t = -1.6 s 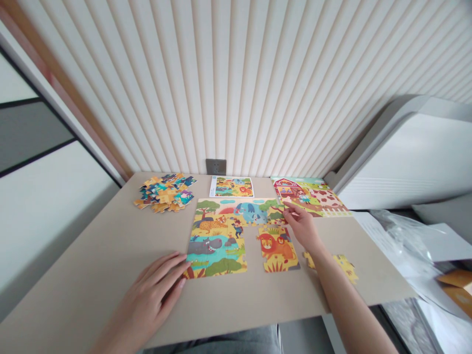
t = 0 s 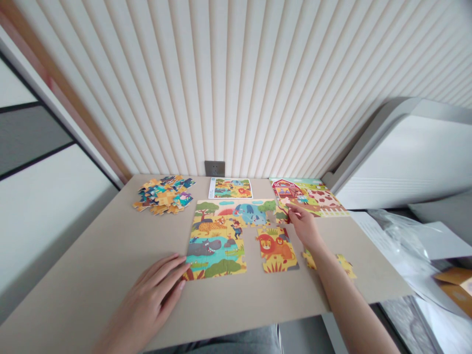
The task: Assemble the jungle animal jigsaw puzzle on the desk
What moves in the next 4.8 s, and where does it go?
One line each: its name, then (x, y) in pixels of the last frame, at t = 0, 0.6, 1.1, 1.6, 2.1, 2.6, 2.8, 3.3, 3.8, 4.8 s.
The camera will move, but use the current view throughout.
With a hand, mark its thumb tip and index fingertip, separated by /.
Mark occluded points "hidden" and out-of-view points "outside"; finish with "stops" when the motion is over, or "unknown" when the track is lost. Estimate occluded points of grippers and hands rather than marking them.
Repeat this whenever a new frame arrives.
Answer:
tree-trunk jigsaw piece: (280, 217) (277, 217) (274, 217) (274, 217) (273, 217) (273, 217) (276, 217) (334, 234) stops
left hand: (182, 285)/(189, 265) (182, 285)/(189, 265) (181, 284)/(190, 265) (182, 284)/(190, 266) (182, 285)/(190, 266) (182, 285)/(190, 265) (182, 285)/(189, 266) (181, 287)/(188, 265) (182, 286)/(188, 265) (208, 296)/(220, 278)
right hand: (288, 210)/(285, 206) (286, 210)/(285, 208) (282, 211)/(279, 208) (281, 212)/(278, 209) (280, 213)/(278, 211) (280, 213)/(279, 210) (282, 211)/(280, 208) (338, 227)/(338, 226) (321, 264)/(317, 247) (290, 275)/(279, 231)

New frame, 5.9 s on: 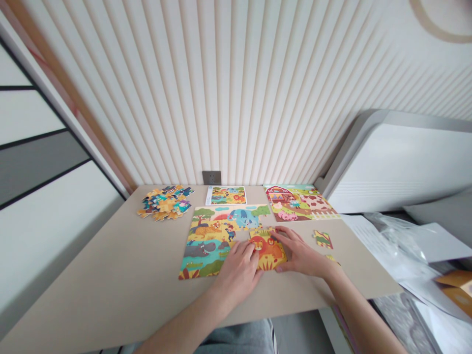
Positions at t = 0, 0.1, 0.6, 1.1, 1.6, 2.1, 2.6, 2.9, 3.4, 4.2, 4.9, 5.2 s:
tree-trunk jigsaw piece: (322, 239) (322, 239) (322, 239) (322, 239) (322, 239) (322, 239) (322, 239) (322, 239) (321, 239) (268, 234) (263, 230) (263, 230)
lion puzzle section: (268, 250) (268, 250) (266, 247) (263, 247) (261, 244) (259, 246) (258, 257) (265, 259) stops
jungle animal jigsaw puzzle: (218, 239) (218, 239) (218, 239) (218, 239) (218, 239) (222, 240) (213, 247) stops
left hand: (263, 271)/(262, 256) (263, 270)/(262, 255) (262, 266)/(261, 252) (262, 265)/(261, 254) (260, 266)/(261, 255) (216, 244)/(222, 232) (189, 253)/(193, 236) (185, 254)/(190, 235) (181, 257)/(187, 239) stops
right hand: (279, 272)/(271, 232) (278, 272)/(271, 233) (276, 269)/(269, 235) (262, 255)/(258, 232) (261, 254)/(256, 233) (254, 255)/(251, 231) (252, 267)/(249, 240) (277, 246)/(273, 230) (323, 247)/(323, 233) (270, 241)/(272, 227) (260, 235)/(268, 226) (262, 234)/(267, 224)

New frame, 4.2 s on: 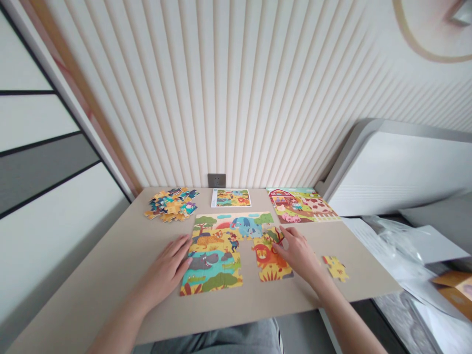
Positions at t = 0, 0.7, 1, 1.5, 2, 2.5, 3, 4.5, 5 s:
right hand: (276, 243)/(277, 229) (266, 236)/(273, 228) (268, 236)/(272, 226) (278, 237)/(274, 221) (279, 235)/(272, 224) (269, 234)/(269, 220) (269, 235)/(270, 221) (270, 236)/(265, 229) (308, 260)/(308, 244)

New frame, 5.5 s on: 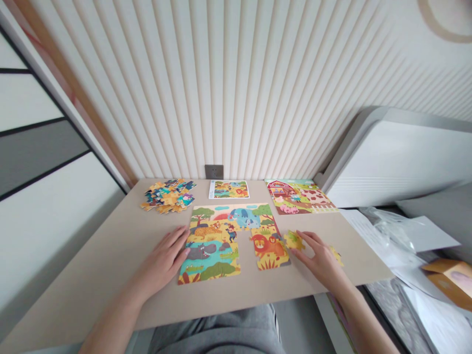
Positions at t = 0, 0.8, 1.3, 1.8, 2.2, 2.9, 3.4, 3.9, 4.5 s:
yellow-green jigsaw piece: (294, 241) (243, 246) (244, 250) (244, 249) (247, 258) (243, 260) stops
yellow jigsaw piece with red tab: (336, 256) (336, 256) (336, 256) (336, 256) (336, 256) (336, 256) (336, 256) (327, 257) (244, 237)
right hand: (295, 250)/(294, 233) (252, 256)/(246, 244) (256, 260)/(245, 248) (255, 256)/(245, 245) (256, 267)/(248, 253) (251, 271)/(244, 263) (260, 278)/(250, 263) (325, 262)/(331, 251) (255, 247)/(244, 230)

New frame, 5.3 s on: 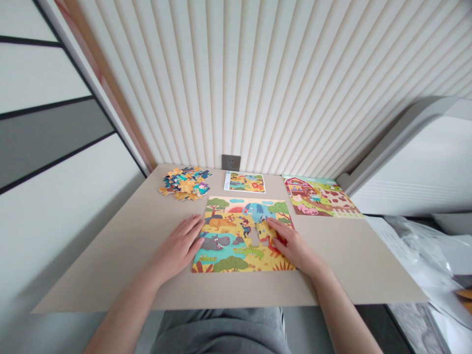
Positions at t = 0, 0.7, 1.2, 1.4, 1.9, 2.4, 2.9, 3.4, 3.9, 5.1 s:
yellow jigsaw piece with red tab: (264, 231) (263, 230) (259, 232) stops
jungle animal jigsaw puzzle: (237, 234) (237, 234) (237, 234) (237, 234) (237, 234) (237, 234) (237, 234) (237, 234) (249, 257) (248, 241)
left hand: (202, 239)/(207, 221) (202, 239)/(207, 221) (202, 239)/(207, 221) (202, 239)/(207, 221) (202, 239)/(207, 221) (202, 239)/(207, 220) (202, 238)/(207, 220) (202, 236)/(207, 222) (202, 234)/(208, 221) (221, 211)/(226, 199)
right hand: (277, 239)/(265, 220) (273, 231)/(265, 223) (267, 241)/(255, 230) (269, 244)/(254, 236) (266, 247)/(252, 243) (271, 246)/(259, 243) (278, 231)/(281, 215) (277, 233)/(281, 218) (277, 229)/(279, 217) (273, 215)/(270, 204)

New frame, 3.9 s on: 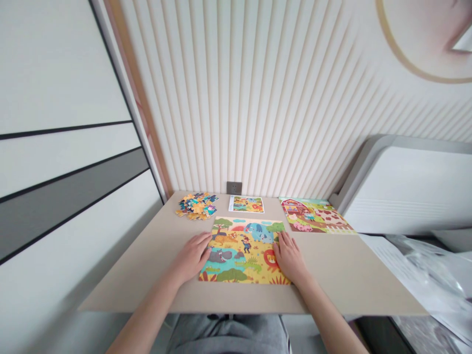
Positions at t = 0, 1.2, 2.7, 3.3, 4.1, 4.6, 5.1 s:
left hand: (210, 248)/(216, 237) (226, 228)/(230, 218) (195, 253)/(201, 241) (195, 253)/(200, 241) (195, 254)/(200, 242) (190, 259)/(198, 242) (192, 259)/(199, 241)
right hand: (276, 244)/(277, 233) (271, 231)/(269, 222) (297, 245)/(292, 245) (297, 245)/(292, 243) (293, 242)/(291, 234) (307, 208)/(310, 204) (306, 203)/(308, 198)

